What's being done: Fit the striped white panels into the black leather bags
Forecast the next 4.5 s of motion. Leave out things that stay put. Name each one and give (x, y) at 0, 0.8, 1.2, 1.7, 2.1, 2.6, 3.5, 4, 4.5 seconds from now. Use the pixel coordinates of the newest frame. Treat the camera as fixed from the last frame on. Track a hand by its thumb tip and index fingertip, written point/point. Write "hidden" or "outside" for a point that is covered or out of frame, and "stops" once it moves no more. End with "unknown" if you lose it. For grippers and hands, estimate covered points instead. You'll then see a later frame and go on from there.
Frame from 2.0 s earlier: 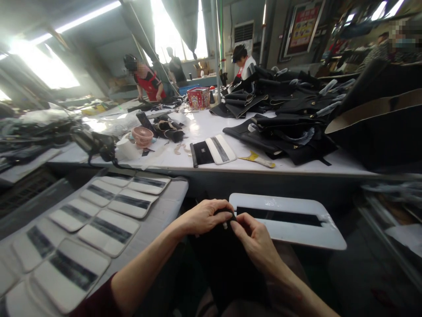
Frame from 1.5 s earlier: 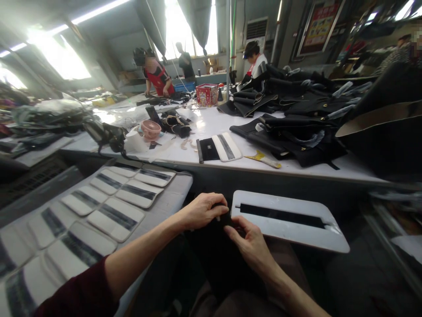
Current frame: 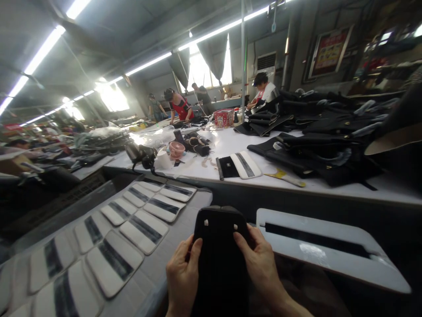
black leather bag with studded base: (221, 262) (237, 257) (248, 267) (242, 258) (228, 266) (232, 271) (237, 275) (244, 273) (248, 276)
left hand: (200, 243)/(200, 237) (215, 241)/(216, 242) (221, 240)/(222, 234) (222, 217)/(233, 223) (231, 218)/(236, 207) (236, 229)/(245, 215) (242, 240)/(252, 218) (244, 242)/(254, 221) (241, 235)/(250, 215)
right hand: (237, 232)/(238, 225) (248, 230)/(248, 232) (266, 236)/(263, 235) (256, 232)/(255, 210) (243, 232)/(237, 237) (246, 248)/(238, 257) (253, 264)/(236, 257) (261, 306)/(246, 301) unknown

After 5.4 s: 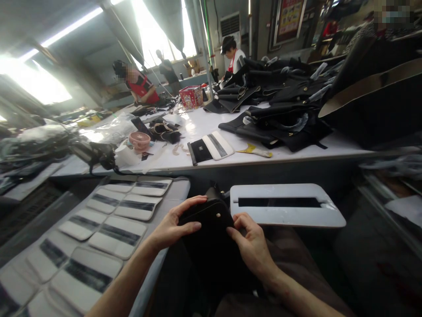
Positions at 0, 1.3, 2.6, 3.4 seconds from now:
black leather bag with studded base: (214, 247) (207, 244) (204, 245) (212, 247)
left hand: (201, 225)/(205, 201) (184, 210)/(187, 200) (177, 221)/(186, 230) (192, 228)/(194, 223)
right hand: (231, 227)/(239, 234) (220, 214)/(226, 222) (219, 210)/(224, 217) (219, 215)/(223, 214)

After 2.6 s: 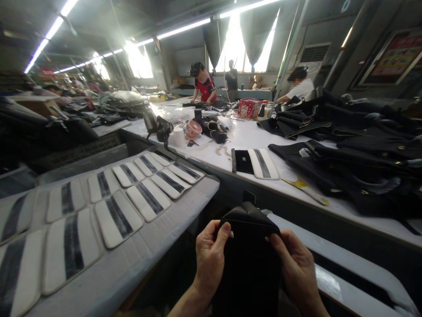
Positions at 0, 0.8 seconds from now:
left hand: (229, 223)/(230, 235) (231, 235)/(231, 231)

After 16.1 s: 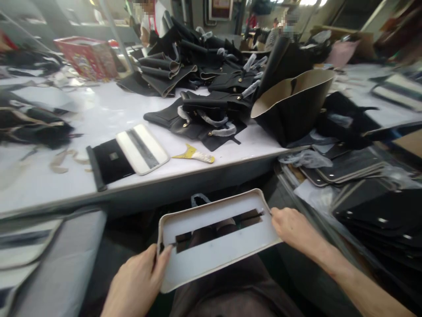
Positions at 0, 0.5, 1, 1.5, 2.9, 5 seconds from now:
black leather bag shell with beige lining: (219, 242) (230, 231) (232, 231) (220, 237) (216, 239) (213, 240)
left hand: (170, 248)/(165, 266) (166, 247)/(160, 261) (162, 245)/(165, 261) (172, 216)/(177, 219) unknown

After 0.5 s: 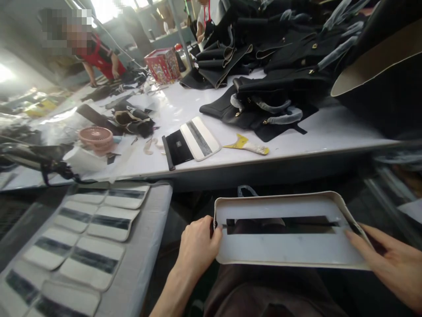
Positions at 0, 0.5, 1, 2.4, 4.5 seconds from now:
black leather bag shell with beige lining: (284, 231) (285, 232) (270, 234) (263, 234) (260, 235)
left hand: (217, 227)/(212, 237) (213, 224)/(215, 238) (221, 201)/(224, 205) unknown

